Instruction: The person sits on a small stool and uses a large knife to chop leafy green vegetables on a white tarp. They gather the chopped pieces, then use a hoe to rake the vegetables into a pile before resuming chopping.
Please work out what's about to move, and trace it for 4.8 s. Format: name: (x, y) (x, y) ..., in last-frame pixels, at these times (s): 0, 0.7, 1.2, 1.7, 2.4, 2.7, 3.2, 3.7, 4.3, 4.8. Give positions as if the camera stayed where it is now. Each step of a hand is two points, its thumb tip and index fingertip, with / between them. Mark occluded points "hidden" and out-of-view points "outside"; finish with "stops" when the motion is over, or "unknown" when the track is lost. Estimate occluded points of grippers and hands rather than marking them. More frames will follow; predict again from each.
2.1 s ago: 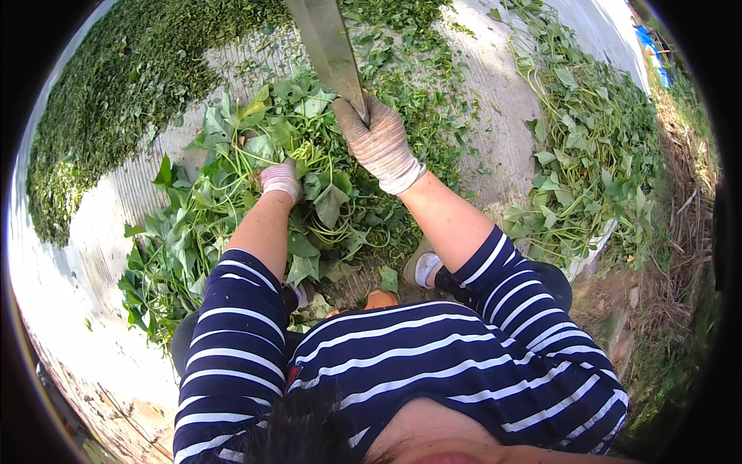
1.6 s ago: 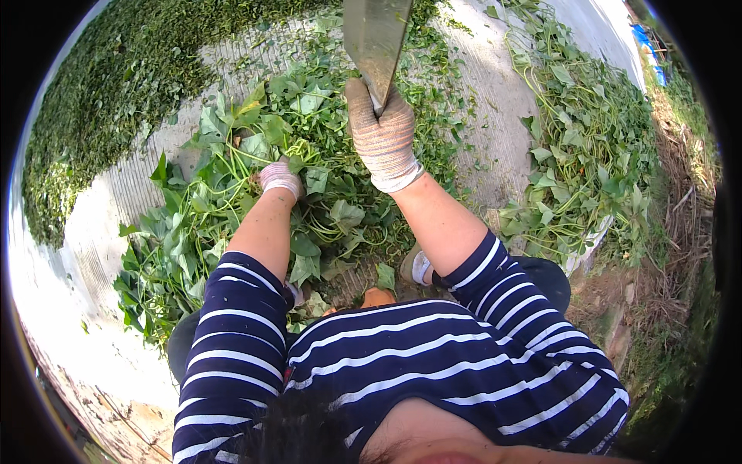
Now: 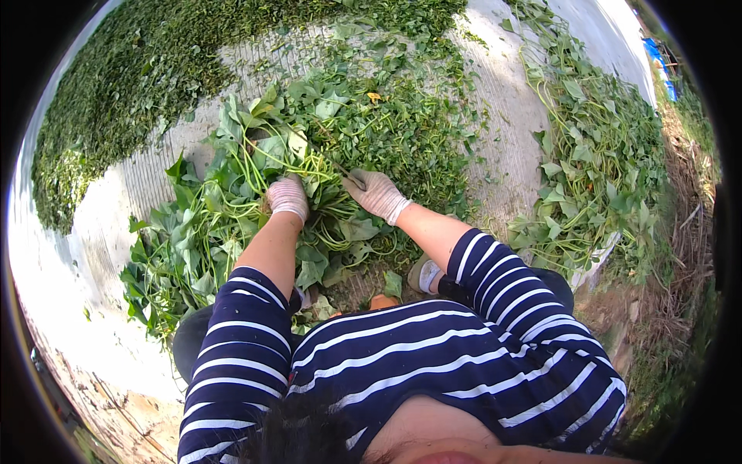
large steel cleaver: (333, 162) (331, 137) (343, 121) (344, 123) (395, 129) (330, 88) (311, 104) (318, 120) (321, 80) (338, 91)
bunch of leafy green vines: (262, 191) (259, 196) (262, 194) (258, 196) (260, 199) (257, 200) (254, 203) (252, 210) stops
left hand: (292, 192)/(291, 183) (305, 209)/(287, 183) (312, 210)/(295, 194) (311, 211)/(290, 193) (315, 213)/(293, 198) (313, 215)/(289, 194) (311, 225)/(286, 189) (296, 215)/(285, 196) (304, 226)/(286, 199) (306, 225)/(284, 198)
right hand: (344, 184)/(351, 185) (354, 181)/(360, 183) (357, 181)/(362, 185) (351, 182)/(354, 188) (342, 181)/(347, 184) (337, 162)/(343, 167) (333, 170)/(341, 168) (346, 177)/(352, 174) (326, 171)/(333, 169) (328, 180)/(334, 179)

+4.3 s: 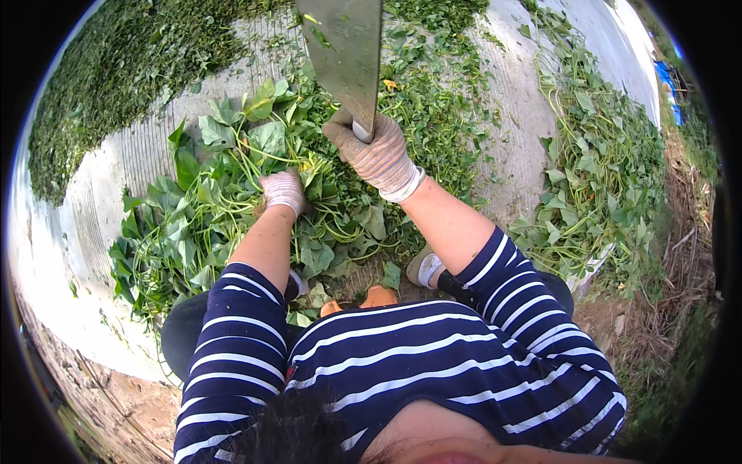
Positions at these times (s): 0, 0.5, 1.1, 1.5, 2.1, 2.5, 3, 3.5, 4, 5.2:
large steel cleaver: (348, 58) (363, 70) (431, 50) (334, 129) (330, 60) (319, 129) (339, 163) (478, 129) (473, 137) (473, 137)
bunch of leafy green vines: (255, 191) (253, 190) (254, 191) (254, 192) (252, 198) (251, 201) (254, 194) (255, 171) (248, 188) (265, 188)
left hand: (306, 209)/(289, 180) (308, 208)/(287, 179) (310, 206)/(290, 182) (310, 206)/(290, 184) (307, 211)/(286, 183) (309, 217)/(286, 186) (307, 220)/(287, 187) (289, 177)/(298, 115) (298, 214)/(287, 168) (281, 209)/(281, 162)
right hand: (339, 152)/(346, 151) (339, 162)/(346, 162) (399, 118)/(382, 139) (353, 175)/(356, 166) (338, 139)/(336, 128) (342, 171)/(344, 169) (362, 193)/(365, 198) (480, 160)/(487, 146) (349, 73)/(385, 58) (324, 168)/(312, 154)

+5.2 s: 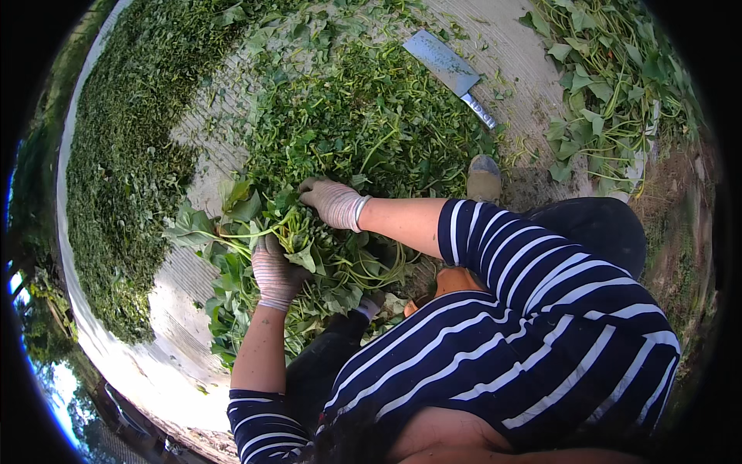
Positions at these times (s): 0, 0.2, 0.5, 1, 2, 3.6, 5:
bunch of leafy green vines: (284, 258) (294, 253) (299, 241) (287, 246) (314, 214) (309, 209) (292, 215)
left hand: (309, 263)/(281, 228) (315, 248)/(287, 213) (317, 227)/(287, 190) (286, 244)/(262, 202) (331, 215)/(316, 165) (335, 190)/(330, 156) (324, 213)/(306, 170)
right hand: (324, 203)/(307, 196) (332, 176)/(313, 167) (421, 150)/(442, 122) (328, 197)/(332, 193) (378, 150)/(389, 122) (364, 173)/(358, 162) (352, 163)/(336, 159)

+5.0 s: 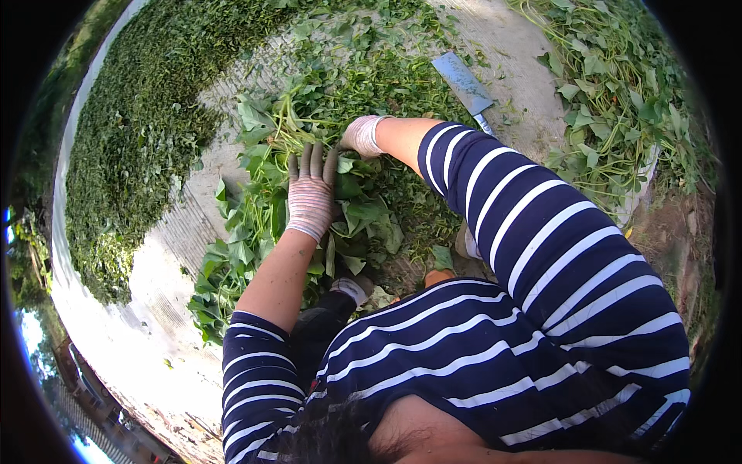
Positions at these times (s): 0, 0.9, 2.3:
left hand: (335, 194)/(329, 150) (320, 197)/(310, 169) (323, 194)/(306, 166)
right hand: (368, 155)/(352, 150) (346, 184)/(315, 134) (335, 162)/(322, 135)

